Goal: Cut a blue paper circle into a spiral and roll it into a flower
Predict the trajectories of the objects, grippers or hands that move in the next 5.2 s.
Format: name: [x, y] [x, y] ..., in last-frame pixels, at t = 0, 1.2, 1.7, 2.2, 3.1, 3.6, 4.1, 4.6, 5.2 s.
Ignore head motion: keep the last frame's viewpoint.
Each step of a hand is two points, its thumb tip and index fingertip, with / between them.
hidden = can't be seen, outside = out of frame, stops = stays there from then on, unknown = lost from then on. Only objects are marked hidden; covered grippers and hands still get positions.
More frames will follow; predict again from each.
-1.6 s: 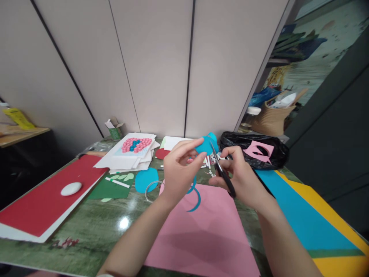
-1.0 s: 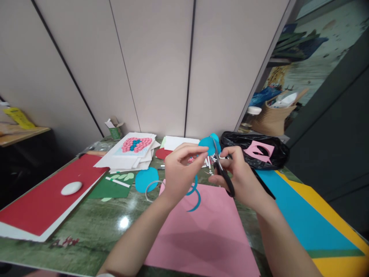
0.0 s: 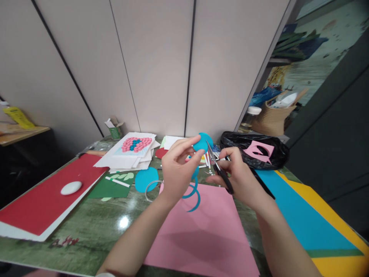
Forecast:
blue paper circle cut into a spiral: [202, 145] [200, 161] [198, 164] [202, 166] [202, 166] [199, 167] [200, 171] [196, 179] [194, 168]
black-handled scissors: [219, 167] [221, 169] [222, 170] [220, 169] [219, 170] [223, 173] [233, 182] [236, 189] [235, 176]
left hand: [203, 151]/[201, 137] [200, 150]/[196, 142] [198, 146]/[194, 141] [201, 150]/[200, 141] [199, 150]/[205, 141] [198, 150]/[210, 146] [199, 156]/[213, 155] [198, 162]/[213, 166] [194, 149]/[199, 144]
right hand: [205, 178]/[220, 162] [207, 179]/[222, 163] [210, 181]/[223, 164] [207, 182]/[221, 162] [207, 181]/[221, 164] [212, 182]/[224, 168] [219, 192]/[228, 174] [222, 198]/[230, 181] [233, 187]/[231, 172]

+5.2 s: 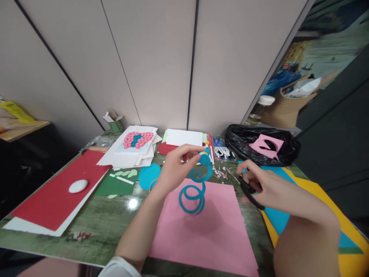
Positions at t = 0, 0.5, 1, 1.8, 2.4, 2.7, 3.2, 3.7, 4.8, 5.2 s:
blue paper circle cut into a spiral: [199, 177] [201, 169] [201, 191] [203, 191] [202, 192] [203, 196] [206, 193] [202, 191] stops
black-handled scissors: [243, 185] [235, 199] [231, 189] stops
left hand: [199, 155]/[205, 149] [199, 151]/[197, 149] [201, 180]/[196, 177] [202, 187]/[199, 180] [200, 186]/[196, 182] [205, 193]/[203, 188] [196, 188]/[200, 182] [197, 179]/[206, 191] [197, 180]/[202, 194] [202, 189]/[202, 190]
right hand: [240, 194]/[239, 178] [235, 204]/[234, 201] [223, 196]/[222, 195] [211, 190]/[207, 190] [210, 187]/[213, 184] [205, 194]/[204, 188] [215, 187]/[216, 189] [212, 193]/[207, 193] [211, 187]/[215, 190] [208, 190]/[210, 186]

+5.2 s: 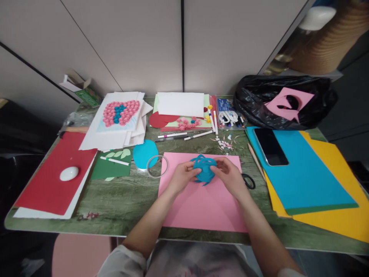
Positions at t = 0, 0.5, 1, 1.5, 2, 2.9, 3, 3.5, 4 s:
blue paper circle cut into a spiral: [204, 169] [205, 171] [205, 203] [205, 182] [212, 194] [204, 179] stops
thin roll of tape: [157, 165] [157, 165] [157, 165] [157, 165] [157, 165] [157, 165] [157, 165] [157, 165] [184, 181]
left hand: [203, 170]/[203, 168] [198, 173]/[196, 166] [188, 178]/[209, 190] [202, 187]/[201, 183] [203, 192]/[207, 190] [188, 196]/[190, 188] [170, 193]/[172, 187] [159, 182]/[162, 174] [182, 196]/[185, 189]
right hand: [210, 167]/[212, 162] [208, 168]/[210, 166] [209, 199]/[208, 193] [207, 182]/[208, 181] [217, 162]/[198, 170] [209, 159]/[205, 155] [221, 161]/[217, 154] [206, 206]/[202, 185] [213, 194]/[210, 189]

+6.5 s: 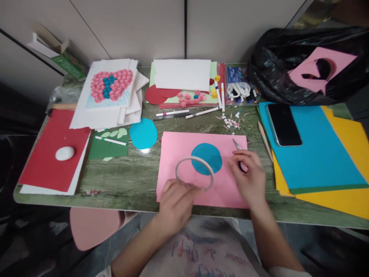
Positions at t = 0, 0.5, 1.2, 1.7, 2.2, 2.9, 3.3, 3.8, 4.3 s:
thin roll of tape: [194, 173] [159, 157] stops
small white piece of tape: hidden [215, 156] [208, 160] [208, 160] hidden hidden [208, 159] stops
left hand: [188, 192]/[201, 189] [180, 179]/[183, 168] [200, 176]/[205, 168] [201, 176]/[205, 167] [209, 177]/[210, 163] [207, 174]/[209, 163] [206, 173]/[209, 162] [206, 174]/[208, 163] [208, 176]/[207, 162]
right hand: [230, 162]/[230, 163] [216, 157]/[214, 162] [210, 156]/[208, 163] [212, 154]/[207, 162] unknown

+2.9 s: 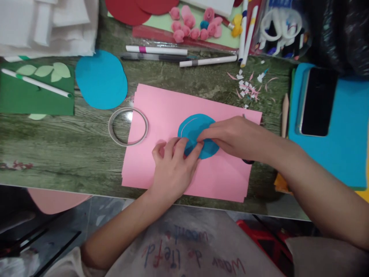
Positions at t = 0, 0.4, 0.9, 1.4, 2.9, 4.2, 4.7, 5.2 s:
blue paper circle cut into a spiral: [197, 135] [197, 135] [197, 135] [197, 135] [197, 135] [199, 135] [204, 137] [203, 142]
left hand: [194, 159]/[200, 144] [194, 157]/[201, 142] [193, 158]/[200, 144] [196, 161]/[199, 142] [184, 165]/[191, 154] [198, 118]/[200, 114] [196, 115]/[196, 114] [212, 123]/[213, 118]
right hand: [213, 136]/[201, 144] [216, 124]/[198, 118] [215, 154]/[200, 144] [211, 154]/[200, 139] [226, 158]/[222, 138] [222, 108]/[212, 99] [214, 117]/[210, 114] [212, 122]/[210, 117]

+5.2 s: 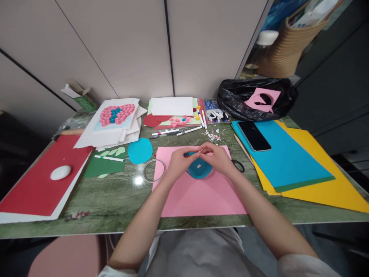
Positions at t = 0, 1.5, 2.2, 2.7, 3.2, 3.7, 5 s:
right hand: [199, 154]/[198, 152] [202, 151]/[200, 145] [202, 154]/[201, 147] [203, 152]/[201, 146] [205, 149]/[203, 147] [203, 152]/[202, 152] [202, 153]/[202, 153]

